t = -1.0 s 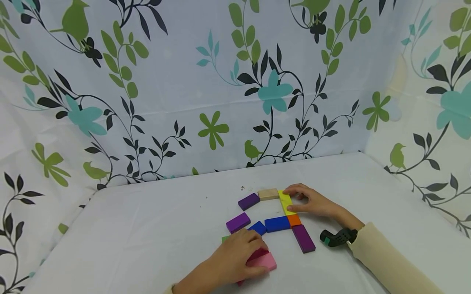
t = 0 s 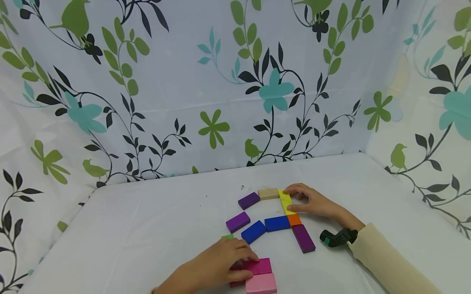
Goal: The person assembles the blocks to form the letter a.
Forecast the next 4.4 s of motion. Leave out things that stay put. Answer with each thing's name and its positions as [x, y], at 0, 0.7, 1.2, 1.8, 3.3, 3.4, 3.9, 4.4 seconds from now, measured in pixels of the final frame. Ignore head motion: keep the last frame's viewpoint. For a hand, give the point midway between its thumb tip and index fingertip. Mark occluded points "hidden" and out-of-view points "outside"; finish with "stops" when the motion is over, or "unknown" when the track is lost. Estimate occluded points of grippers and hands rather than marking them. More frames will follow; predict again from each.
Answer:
long magenta block: [257, 267] [250, 262] [246, 262] [245, 257] [245, 256] [245, 256] [242, 251] [242, 251]
left hand: [252, 268] [245, 262] [242, 260] [245, 260] [245, 257] [246, 257] [256, 276] [258, 285]

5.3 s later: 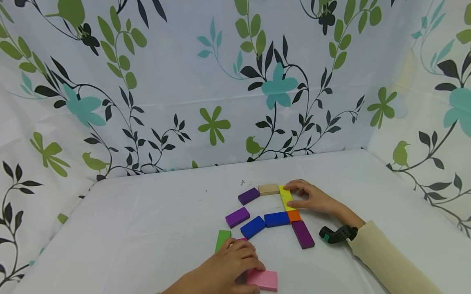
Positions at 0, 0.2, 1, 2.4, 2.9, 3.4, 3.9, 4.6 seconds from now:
left hand: [259, 279] [259, 278] [252, 264] [233, 218] [233, 218] [231, 218] [231, 215] [238, 219]

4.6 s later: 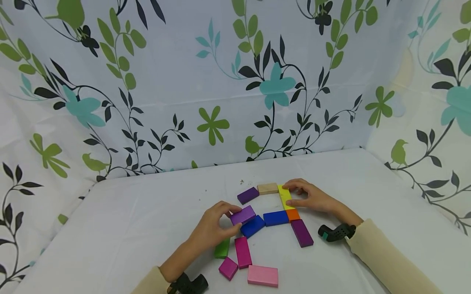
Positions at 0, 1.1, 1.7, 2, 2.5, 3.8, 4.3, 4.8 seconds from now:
bright violet block: [243, 216] [263, 237] [276, 253] [281, 259] [293, 268] [294, 273] stops
left hand: [237, 218] [258, 237] [270, 254] [277, 260] [288, 270] [288, 275] [282, 269] [264, 259]

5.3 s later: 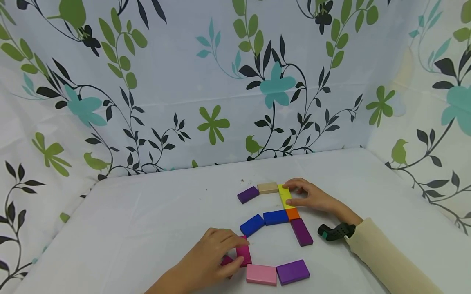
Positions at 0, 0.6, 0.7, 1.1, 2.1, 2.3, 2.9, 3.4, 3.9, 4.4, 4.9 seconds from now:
small magenta square block: [227, 262] [228, 266] [228, 267] [229, 267] [235, 263] [240, 263] [254, 260] [268, 257] [280, 256] [293, 258] [304, 255]
left hand: [242, 252] [231, 271] [230, 271] [228, 270] [235, 266] [240, 265] [253, 260] [267, 260] [279, 257] [291, 259] [303, 255]

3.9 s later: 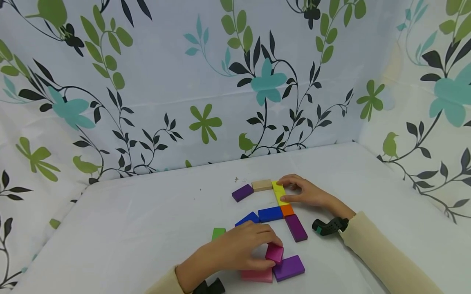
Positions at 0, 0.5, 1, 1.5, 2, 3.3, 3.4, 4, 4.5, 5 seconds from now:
small magenta square block: [274, 253] [287, 255] [298, 251] [307, 250] stops
left hand: [273, 255] [286, 256] [298, 252] [306, 250] [305, 249] [299, 258] [297, 260] [287, 270] [276, 272] [274, 270]

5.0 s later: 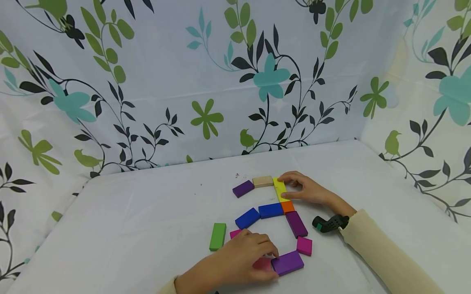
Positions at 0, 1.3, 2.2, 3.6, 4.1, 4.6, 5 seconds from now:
green block: [218, 237] [217, 236] [216, 237] [216, 231] [227, 231] [241, 234] [253, 233]
left hand: [274, 266] [225, 239] [214, 233] [212, 233] [223, 232] [236, 233] [247, 234]

